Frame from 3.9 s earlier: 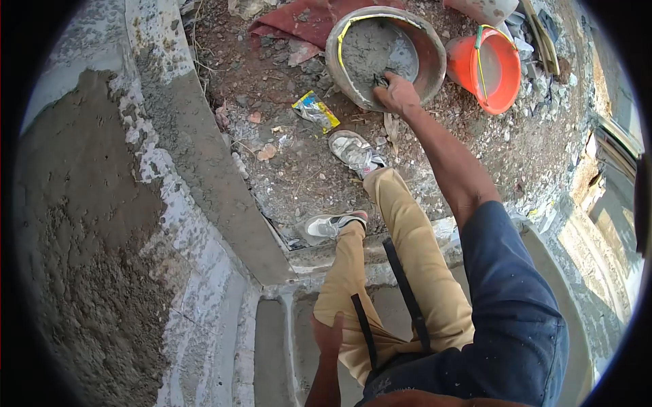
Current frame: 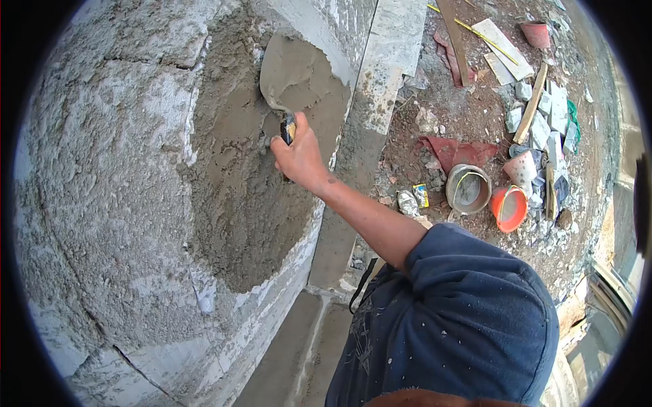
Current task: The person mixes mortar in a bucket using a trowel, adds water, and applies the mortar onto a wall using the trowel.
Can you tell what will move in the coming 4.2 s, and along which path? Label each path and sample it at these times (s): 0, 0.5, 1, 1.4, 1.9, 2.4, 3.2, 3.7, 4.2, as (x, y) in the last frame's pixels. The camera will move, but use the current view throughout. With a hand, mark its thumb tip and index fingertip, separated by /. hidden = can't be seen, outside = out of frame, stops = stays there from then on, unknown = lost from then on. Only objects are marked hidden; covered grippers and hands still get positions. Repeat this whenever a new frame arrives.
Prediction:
steel trowel with black and yellow handle: (279, 97) (315, 106) (275, 168) (335, 103) (332, 106) (337, 113) (324, 99) hidden hidden
right hand: (278, 143)/(289, 130) (304, 126)/(311, 123) (299, 201)/(306, 185) (345, 135)/(354, 123) (333, 138)/(341, 133) (331, 138)/(337, 135) (310, 120)/(315, 119) unknown

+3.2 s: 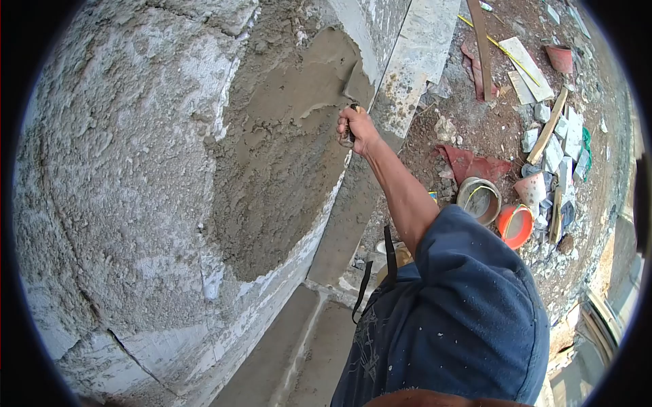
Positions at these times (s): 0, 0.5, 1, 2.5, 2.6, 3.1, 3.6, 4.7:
steel trowel with black and yellow handle: (356, 94) hidden hidden (493, 214) (487, 211) (472, 207) (507, 229) (306, 247)

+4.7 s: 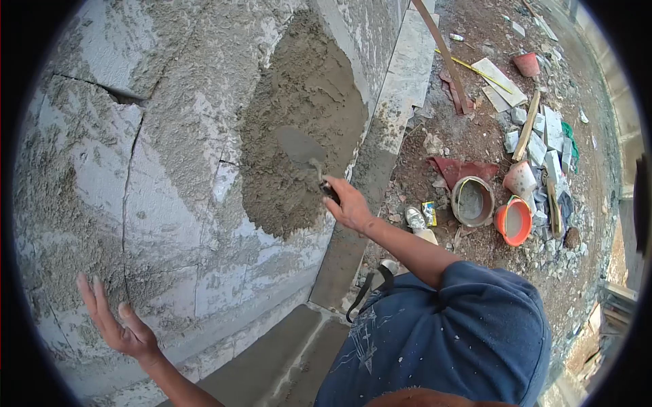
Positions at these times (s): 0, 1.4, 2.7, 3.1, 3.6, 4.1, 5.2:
steel trowel with black and yellow handle: (308, 156) (328, 59) (317, 42) (337, 80) (294, 121) (498, 236) (497, 216)
right hand: (327, 200)/(328, 178) (324, 81)/(333, 77) (307, 65)/(315, 63) (328, 97)/(334, 94) (309, 150)/(315, 137) (490, 249)/(492, 250) (500, 227)/(497, 230)

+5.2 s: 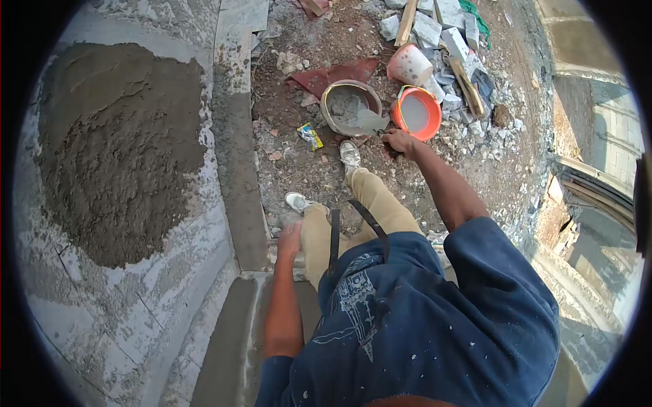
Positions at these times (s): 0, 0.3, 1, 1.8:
steel trowel with black and yellow handle: (371, 124) (342, 97) (350, 96) (371, 99)
left hand: (300, 222)/(291, 221) (334, 221)/(316, 218) (330, 214)/(315, 211) (327, 180)/(309, 175)
right hand: (379, 136)/(379, 140) (343, 106)/(343, 110) (358, 109)/(357, 105) (377, 112)/(378, 109)

